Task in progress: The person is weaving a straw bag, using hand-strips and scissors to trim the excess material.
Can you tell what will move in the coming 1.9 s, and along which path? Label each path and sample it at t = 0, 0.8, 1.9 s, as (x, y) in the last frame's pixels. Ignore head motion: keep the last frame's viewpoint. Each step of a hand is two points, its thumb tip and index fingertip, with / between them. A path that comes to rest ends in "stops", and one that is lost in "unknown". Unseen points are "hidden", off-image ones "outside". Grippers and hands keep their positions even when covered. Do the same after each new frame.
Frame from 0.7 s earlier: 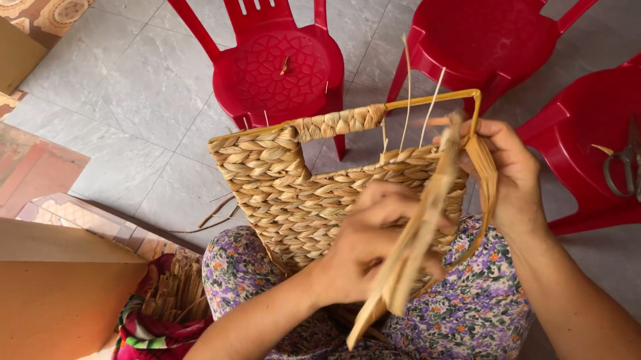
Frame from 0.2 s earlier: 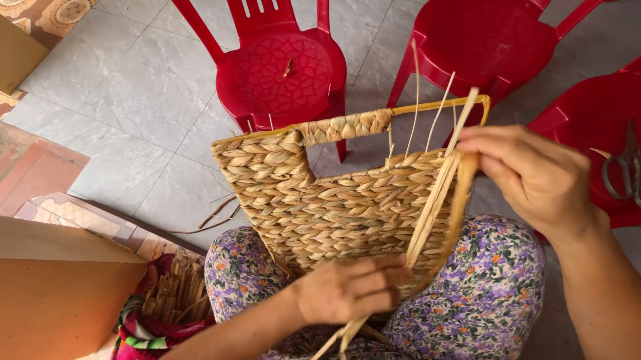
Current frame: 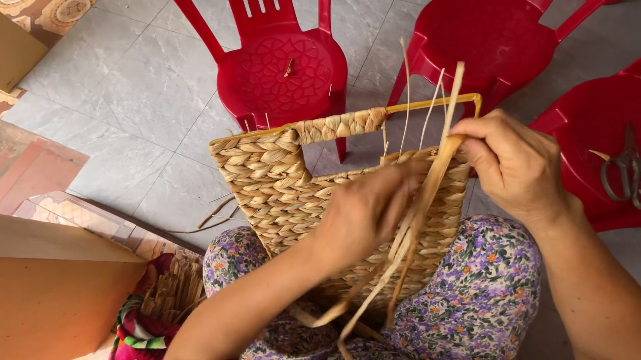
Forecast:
bunch of straw strips: (413, 222) (422, 218) (344, 166)
left hand: (413, 193)/(422, 184) (394, 175)/(395, 143) (370, 153)/(386, 176)
right hand: (459, 134)/(462, 129) (450, 141)/(442, 135) (425, 147)/(427, 141)

